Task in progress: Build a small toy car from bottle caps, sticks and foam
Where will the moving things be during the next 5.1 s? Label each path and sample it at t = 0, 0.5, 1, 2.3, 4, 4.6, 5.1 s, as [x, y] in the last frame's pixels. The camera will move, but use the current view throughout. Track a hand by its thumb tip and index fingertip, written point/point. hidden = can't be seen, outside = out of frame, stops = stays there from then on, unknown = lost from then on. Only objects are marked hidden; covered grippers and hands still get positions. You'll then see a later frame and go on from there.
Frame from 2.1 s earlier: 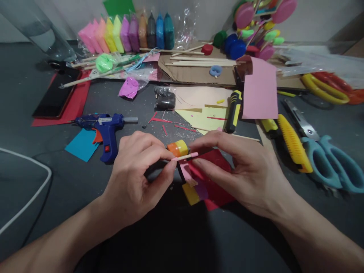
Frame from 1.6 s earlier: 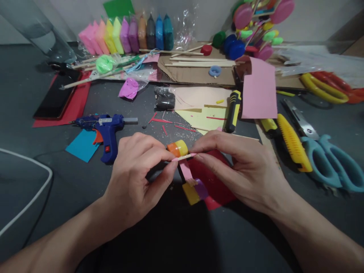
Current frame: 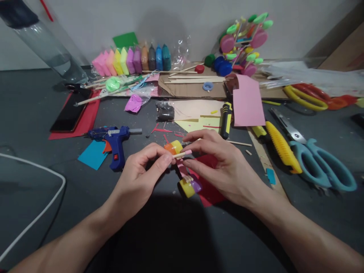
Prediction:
short wooden stick with pink ends: [181, 155] [176, 156] [166, 154] [158, 156] [161, 162] [165, 161] [180, 167]
large yellow utility knife: [282, 145] [282, 145] [282, 145] [233, 175] [219, 172] [224, 159] [228, 147]
left hand: [170, 153]/[174, 165] [165, 149]/[167, 169] [163, 151]/[161, 166] [149, 149]/[152, 174] [168, 169]/[164, 180] [170, 164]/[172, 186] [187, 177]/[179, 200]
right hand: [184, 159]/[181, 156] [184, 155]/[181, 160] [236, 123]/[228, 129] [245, 188]/[234, 171] [221, 182]/[215, 168] unknown

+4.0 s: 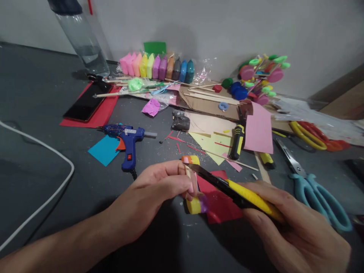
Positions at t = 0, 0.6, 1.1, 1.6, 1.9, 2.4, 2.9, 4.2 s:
short wooden stick with pink ends: [188, 174] [192, 175] [205, 183] [223, 218] [221, 218] [199, 191] [199, 190] [199, 195]
large yellow utility knife: [242, 195] [250, 184] [258, 174] [246, 169] [246, 169] [262, 219] [252, 211] [253, 211]
left hand: [193, 182]/[193, 195] [199, 179]/[198, 201] [215, 195]/[200, 216] [221, 233]/[222, 217] [225, 241]/[229, 204] [215, 225]/[200, 175] [214, 221]/[201, 176] [209, 226]/[206, 183]

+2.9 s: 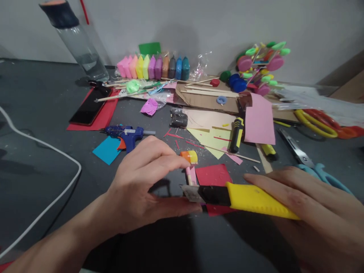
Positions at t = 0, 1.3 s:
left hand: [206, 208]/[192, 167] [202, 213]/[196, 174]
right hand: [265, 188]/[244, 178] [256, 192]/[243, 182]

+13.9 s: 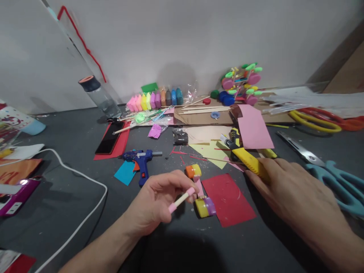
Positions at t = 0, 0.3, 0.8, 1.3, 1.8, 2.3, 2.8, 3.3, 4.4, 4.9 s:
short wooden stick with pink ends: [181, 200] [190, 208] [200, 226] [200, 230] [199, 228] [201, 230] [196, 226] [198, 237] [200, 238] [122, 196]
large yellow utility knife: [247, 159] [253, 173] stops
left hand: [189, 224]/[196, 193] [195, 246]/[198, 196] [204, 241]/[215, 217] [190, 261]/[212, 211] outside/[206, 207] outside/[214, 210] [192, 262]/[208, 218] outside/[207, 218] outside/[213, 222] [152, 224]/[111, 177]
right hand: [250, 169]/[259, 174] [241, 182]/[237, 169] [215, 220]/[205, 217] [213, 222]/[209, 227] [213, 220]/[207, 215] [215, 222]/[206, 221] [225, 210]/[218, 193] [213, 230]/[201, 221] [213, 233]/[202, 227] [147, 168]/[155, 167]

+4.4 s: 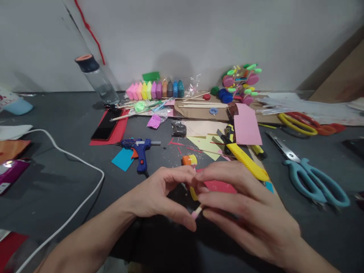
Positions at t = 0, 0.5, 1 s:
short wooden stick with pink ends: [198, 210] [137, 168] [121, 182]
left hand: [201, 244]/[210, 198] [163, 193]/[130, 148] [154, 196]/[98, 157]
right hand: [210, 207]/[202, 201] [149, 154]/[156, 153] [138, 155]/[145, 154]

